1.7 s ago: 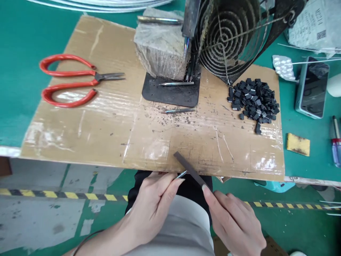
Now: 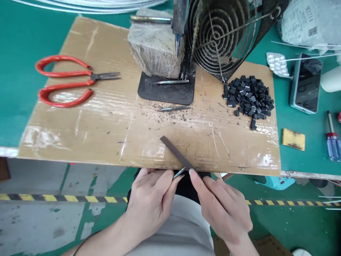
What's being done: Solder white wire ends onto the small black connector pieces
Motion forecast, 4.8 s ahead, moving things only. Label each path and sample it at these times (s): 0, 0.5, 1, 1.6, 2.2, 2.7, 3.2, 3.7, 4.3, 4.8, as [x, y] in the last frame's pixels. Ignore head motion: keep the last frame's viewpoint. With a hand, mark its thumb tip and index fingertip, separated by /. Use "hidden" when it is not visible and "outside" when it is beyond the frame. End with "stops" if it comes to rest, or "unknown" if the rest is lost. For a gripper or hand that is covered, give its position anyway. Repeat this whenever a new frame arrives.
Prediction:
left hand: [175, 175]/[171, 195] [174, 175]/[171, 196] [173, 175]/[171, 196] [177, 172]/[159, 202] [175, 169]/[156, 200] [171, 170]/[153, 198] [174, 170]/[158, 200] [171, 170]/[157, 198] [172, 175]/[166, 197] [168, 178]/[164, 201]
right hand: [208, 192]/[191, 180] [210, 192]/[195, 183] [209, 191]/[195, 182] [206, 194]/[197, 183] [208, 182]/[196, 174] [210, 179]/[197, 169] [214, 193]/[201, 184] [215, 184]/[212, 178] [200, 221]/[180, 215] [217, 201]/[201, 195]

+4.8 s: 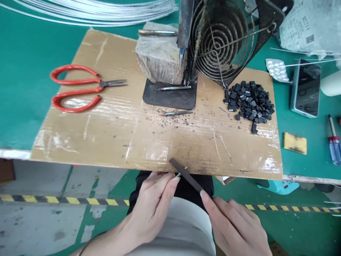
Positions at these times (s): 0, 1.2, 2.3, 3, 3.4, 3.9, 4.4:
left hand: [170, 180]/[166, 203] [176, 173]/[159, 201] [172, 181]/[166, 206] outside/[154, 13] [157, 22]/[156, 29] [156, 32]/[160, 33] [167, 112]/[165, 111]
right hand: [218, 203]/[203, 197] [214, 182]/[202, 177] [223, 181]/[217, 174] unknown

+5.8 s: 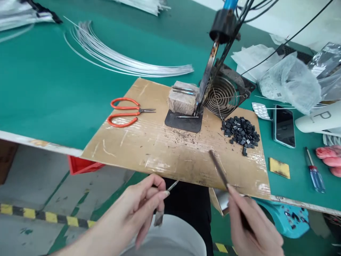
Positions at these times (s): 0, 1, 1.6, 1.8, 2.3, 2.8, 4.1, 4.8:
left hand: [164, 187]/[160, 198] [177, 182]/[165, 206] [179, 188]/[173, 208] [176, 187]/[168, 208] [175, 185]/[164, 207] [174, 186]/[164, 205] [173, 184]/[167, 205] [173, 184]/[169, 204]
right hand: [229, 195]/[232, 190] [204, 193]/[194, 184] [206, 197]/[194, 191] [209, 201]/[197, 194] [202, 201]/[189, 191] [203, 205]/[191, 199] [201, 199]/[189, 191] [201, 198]/[188, 189]

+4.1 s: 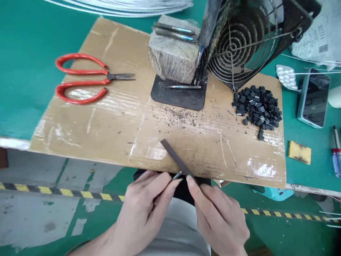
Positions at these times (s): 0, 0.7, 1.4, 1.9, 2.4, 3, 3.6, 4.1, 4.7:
left hand: [170, 178]/[162, 204] [169, 177]/[165, 204] [170, 181]/[172, 201] [170, 179]/[168, 200] [170, 179]/[167, 202] [169, 180]/[162, 205] [169, 181]/[163, 204] [171, 179]/[165, 203] [171, 180]/[162, 206]
right hand: [206, 196]/[190, 186] [206, 195]/[190, 183] [198, 187]/[184, 176] [206, 194]/[191, 184] [207, 201]/[194, 193] [205, 197]/[191, 187] stops

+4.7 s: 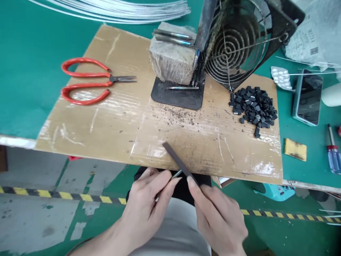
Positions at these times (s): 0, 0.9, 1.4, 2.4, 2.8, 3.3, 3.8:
right hand: [203, 194]/[190, 184] [204, 193]/[190, 183] [207, 193]/[193, 185] [205, 180]/[198, 170] [197, 182]/[190, 169] [205, 186]/[197, 176] [199, 203]/[178, 204]

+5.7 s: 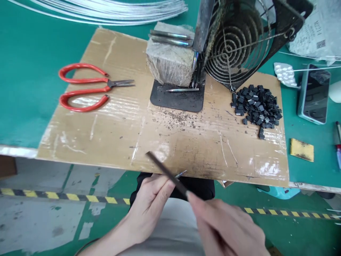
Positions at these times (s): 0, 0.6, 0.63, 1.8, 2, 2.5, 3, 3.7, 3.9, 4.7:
left hand: [172, 178]/[160, 201] [173, 176]/[158, 198] [173, 176]/[159, 198] [172, 176]/[160, 198] [171, 177]/[159, 199] [172, 176]/[161, 199] [171, 176]/[160, 199] [172, 180]/[167, 198] [168, 181]/[159, 206] [170, 179]/[159, 203]

